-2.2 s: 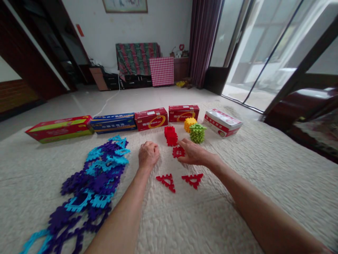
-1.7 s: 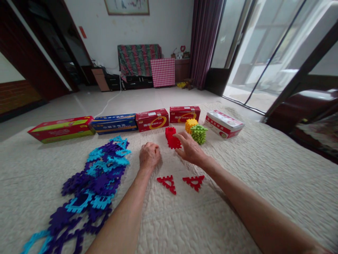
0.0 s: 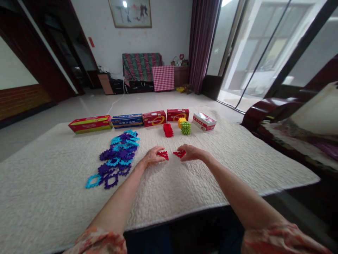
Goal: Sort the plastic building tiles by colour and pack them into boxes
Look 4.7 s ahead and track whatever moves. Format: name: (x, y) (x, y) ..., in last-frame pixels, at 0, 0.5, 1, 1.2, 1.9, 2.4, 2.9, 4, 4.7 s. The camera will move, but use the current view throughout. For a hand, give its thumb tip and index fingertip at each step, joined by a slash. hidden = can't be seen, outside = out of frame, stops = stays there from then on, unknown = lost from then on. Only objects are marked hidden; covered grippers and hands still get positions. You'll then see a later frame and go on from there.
red triangle tile: (180, 153) (179, 148) (173, 136) (172, 135) (171, 131) (170, 131) (168, 129) (168, 129) hidden
red triangle tile: (163, 155) (164, 149) (167, 142) (167, 142) (166, 141) (166, 141) (166, 141) (164, 137) (170, 134)
left hand: (164, 160)/(165, 150) (161, 151)/(165, 149) (164, 137)/(165, 137) (167, 137)/(168, 139) (164, 137)/(166, 140) (161, 135)/(163, 137) (160, 139)/(163, 137) (164, 138)/(167, 137) (163, 136)/(165, 135)
right hand: (182, 159)/(178, 154) (179, 152)/(177, 149) (172, 140)/(171, 134) (171, 139)/(170, 133) (173, 135)/(171, 135) (173, 136)/(171, 134) (175, 135)/(174, 133) (168, 137)/(168, 135) (172, 135)/(170, 131)

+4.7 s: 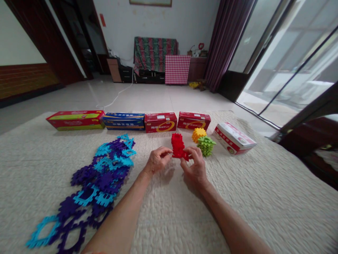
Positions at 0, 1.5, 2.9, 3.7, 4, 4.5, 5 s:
light blue triangle tile: hidden hidden (127, 144) (136, 151) (134, 170) stops
left hand: (170, 156)/(173, 154) (153, 149)/(158, 145) (129, 140)/(128, 135) (136, 139)/(138, 140) (141, 142)/(146, 138) (107, 148)/(110, 141) (110, 148)/(109, 143)
right hand: (183, 159)/(183, 153) (176, 164)/(173, 162) (159, 161)/(155, 160) stops

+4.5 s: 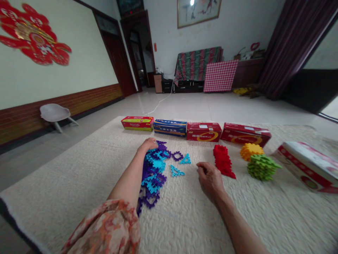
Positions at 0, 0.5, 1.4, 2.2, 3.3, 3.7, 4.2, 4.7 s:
light blue solid square tile: hidden hidden hidden (159, 143) (178, 152) stops
left hand: (155, 147)/(157, 142) (156, 148)/(155, 143) (160, 151)/(159, 145) (160, 149)/(160, 140) (139, 160)/(139, 156) (136, 166)/(137, 161) (139, 163)/(141, 160) unknown
right hand: (201, 168)/(196, 166) (200, 168)/(197, 166) (200, 168)/(196, 167) (200, 168)/(196, 166) (189, 176)/(185, 171) (135, 224)/(136, 194) (144, 209)/(142, 194) (155, 190)/(151, 190)

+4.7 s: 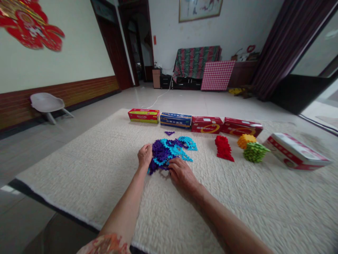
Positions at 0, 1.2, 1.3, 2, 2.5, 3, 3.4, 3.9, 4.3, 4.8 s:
bunch of purple and blue tiles: (164, 155) (169, 148) (170, 149) stops
small bunch of purple and blue frame tiles: (160, 179) (160, 179) (160, 179) (163, 173) (165, 173) (171, 146) (181, 139) hidden hidden hidden
light blue solid square tile: (185, 140) (185, 140) (185, 140) (185, 140) (185, 140) (185, 140) (185, 140) (189, 138) (185, 139) (189, 134)
right hand: (170, 170)/(167, 170) (176, 152)/(172, 148) (180, 151)/(177, 145) (168, 181)/(164, 171) (171, 180)/(164, 170) (173, 154)/(168, 145) (194, 147)/(193, 142) (187, 142)/(189, 135) (183, 144)/(183, 139) (188, 140)/(187, 134)

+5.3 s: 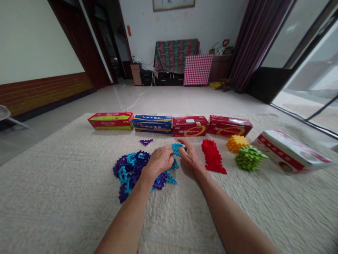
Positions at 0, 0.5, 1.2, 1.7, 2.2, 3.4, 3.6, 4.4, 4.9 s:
light blue solid square tile: (178, 149) (178, 150) (181, 147) (181, 147) (181, 147) (181, 147) (181, 147) (182, 147) (188, 145)
left hand: (170, 157)/(173, 157) (169, 166)/(169, 162) (171, 165)/(173, 161) (170, 154)/(173, 147) (165, 149)/(166, 139) (165, 148)/(167, 142) (166, 148)/(167, 142) (164, 145)/(167, 139) (142, 143)/(138, 135)
right hand: (181, 149)/(177, 141) (181, 149)/(176, 143) (183, 147)/(178, 142) (177, 151)/(174, 143) (176, 156)/(174, 153) (179, 161)/(179, 153) (181, 161)/(178, 155) (183, 150)/(175, 144) (159, 156)/(153, 149)

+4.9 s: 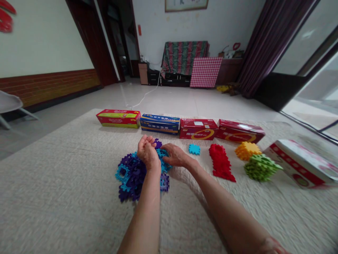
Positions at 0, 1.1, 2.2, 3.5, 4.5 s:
light blue square frame tile: (164, 155) (173, 148) (192, 148) (194, 149) (194, 149)
left hand: (149, 142)/(145, 134) (158, 143)/(157, 135) (175, 157)/(179, 156) (154, 143)/(157, 139) (140, 155)/(141, 147)
right hand: (165, 157)/(159, 149) (177, 154)/(172, 145) (191, 151)/(186, 141) (164, 162)/(159, 159) (166, 172)/(162, 163)

